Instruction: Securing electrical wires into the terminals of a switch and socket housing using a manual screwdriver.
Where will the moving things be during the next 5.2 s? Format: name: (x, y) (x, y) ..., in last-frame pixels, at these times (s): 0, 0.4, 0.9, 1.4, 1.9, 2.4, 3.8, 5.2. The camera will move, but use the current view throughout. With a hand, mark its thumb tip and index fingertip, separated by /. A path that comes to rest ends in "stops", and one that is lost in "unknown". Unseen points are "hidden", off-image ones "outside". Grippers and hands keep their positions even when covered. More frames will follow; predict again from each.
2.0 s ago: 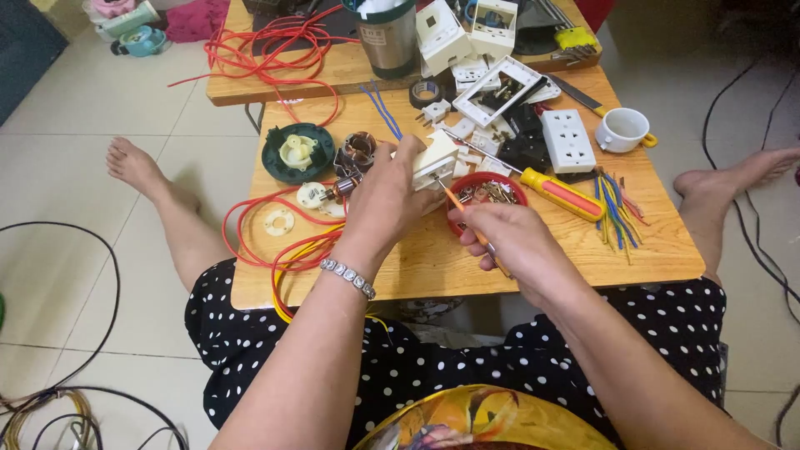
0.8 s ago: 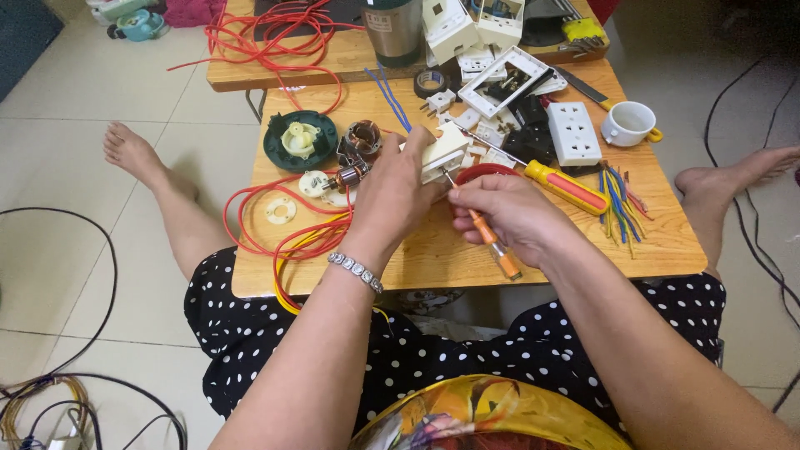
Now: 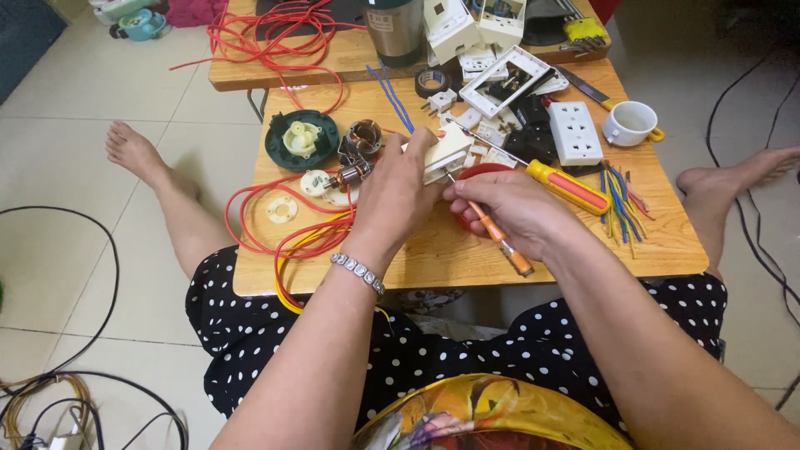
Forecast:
small orange screwdriver: (491, 226) (491, 229) (490, 231) (503, 246) (501, 240) (497, 243) (547, 212) (547, 212)
left hand: (437, 192)/(433, 148) (443, 191)/(433, 150) (438, 190)/(431, 151) (436, 190)/(435, 153) (435, 189)/(436, 152) (436, 189)/(438, 147) (441, 190)/(431, 139) (453, 182)/(428, 137)
right hand: (453, 191)/(450, 195) (454, 187)/(452, 190) (448, 193)/(451, 193) (452, 178)/(450, 192) (445, 180)/(454, 189) (444, 177)/(453, 190) (529, 139)/(530, 120) (444, 171)/(451, 189)

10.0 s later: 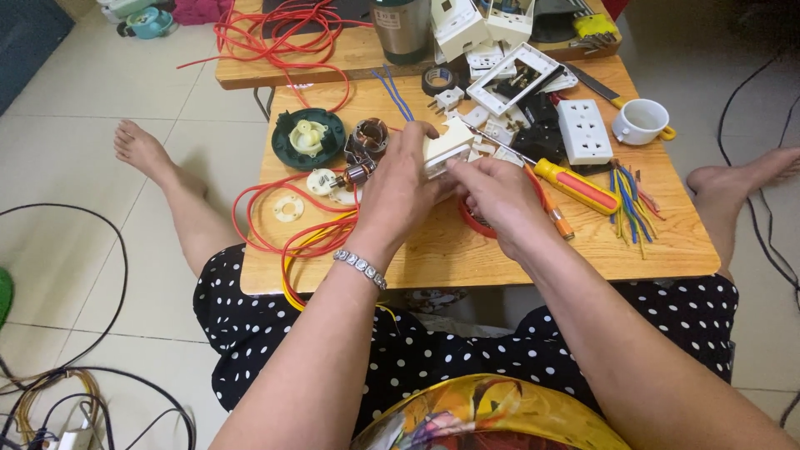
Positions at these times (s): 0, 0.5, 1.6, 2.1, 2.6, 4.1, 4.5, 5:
left hand: (460, 176)/(433, 135) (459, 189)/(443, 139) (441, 184)/(436, 142) (439, 184)/(445, 119) (455, 185)/(434, 107) (451, 189)/(431, 113) stops

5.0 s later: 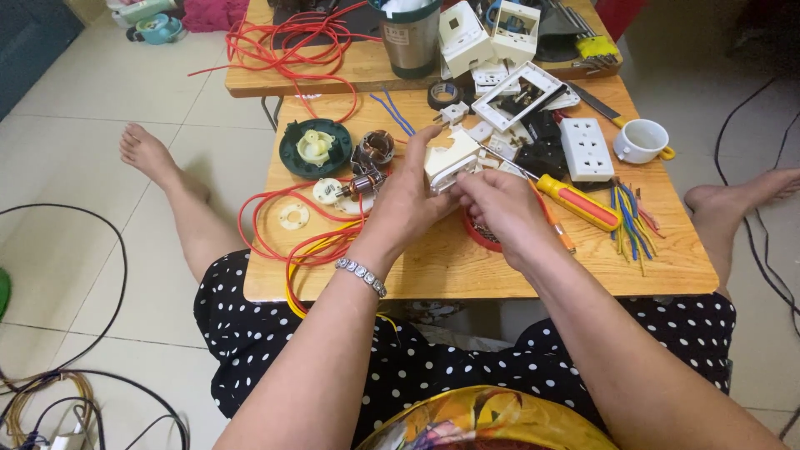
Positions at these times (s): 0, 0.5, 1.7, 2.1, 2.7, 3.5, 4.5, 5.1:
white switch and socket housing with blue wires: (450, 162) (451, 163) (452, 163) (452, 163) (451, 163) (451, 167) (467, 144) (475, 168)
left hand: (458, 197)/(440, 128) (460, 195)/(440, 127) (456, 195)/(438, 125) (458, 197)/(439, 127) (458, 196)/(438, 127) (457, 192)/(440, 124) (459, 163)/(418, 107) (472, 204)/(402, 130)
right hand: (459, 180)/(456, 196) (450, 187)/(457, 196) (454, 186)/(457, 194) (458, 181)/(457, 195) (458, 180)/(456, 195) (554, 204)/(558, 196) (538, 179)/(527, 185) (503, 199)/(521, 146)

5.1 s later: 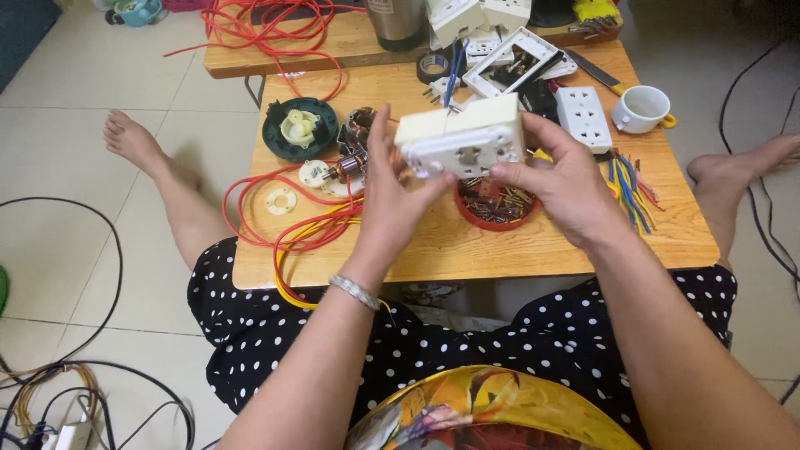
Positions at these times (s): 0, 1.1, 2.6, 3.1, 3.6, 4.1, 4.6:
white switch and socket housing with blue wires: (461, 141) (433, 148) (439, 139) stops
small orange screwdriver: hidden (558, 171) (479, 185) (480, 186) (483, 195) (481, 206) (476, 187)
left hand: (459, 178)/(384, 103) (444, 165)/(416, 105) (440, 167)/(435, 113) stops
right hand: (491, 172)/(509, 116) (543, 203)/(550, 190) (487, 188)/(473, 191) (485, 174)/(494, 193) (481, 178)/(471, 182) (467, 192)/(457, 190) (463, 202)/(467, 183)

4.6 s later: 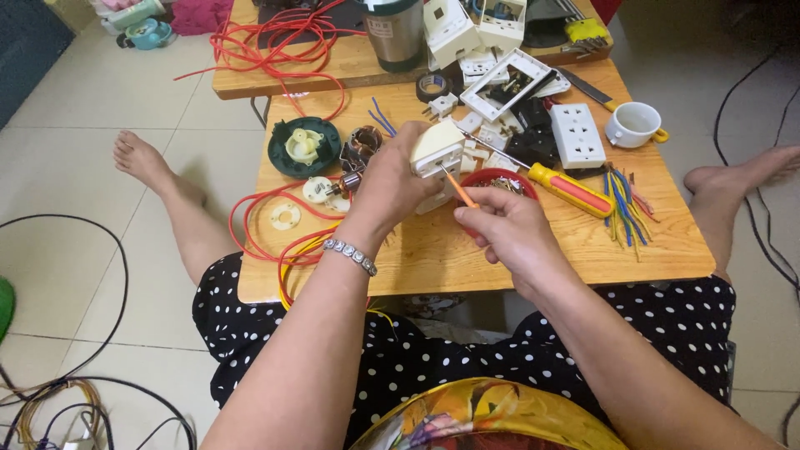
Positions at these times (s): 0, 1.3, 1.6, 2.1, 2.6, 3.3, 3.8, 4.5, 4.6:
small orange screwdriver: (470, 202) (480, 216) (479, 222) (483, 220) (472, 200) stops
right hand: (458, 217)/(462, 198) (459, 190)/(448, 201) (453, 197)/(453, 194) (469, 204)/(465, 184) (479, 208)/(472, 189) (474, 216)/(477, 193) (481, 204)/(476, 198) (478, 213)/(477, 199) (474, 213)/(476, 197)

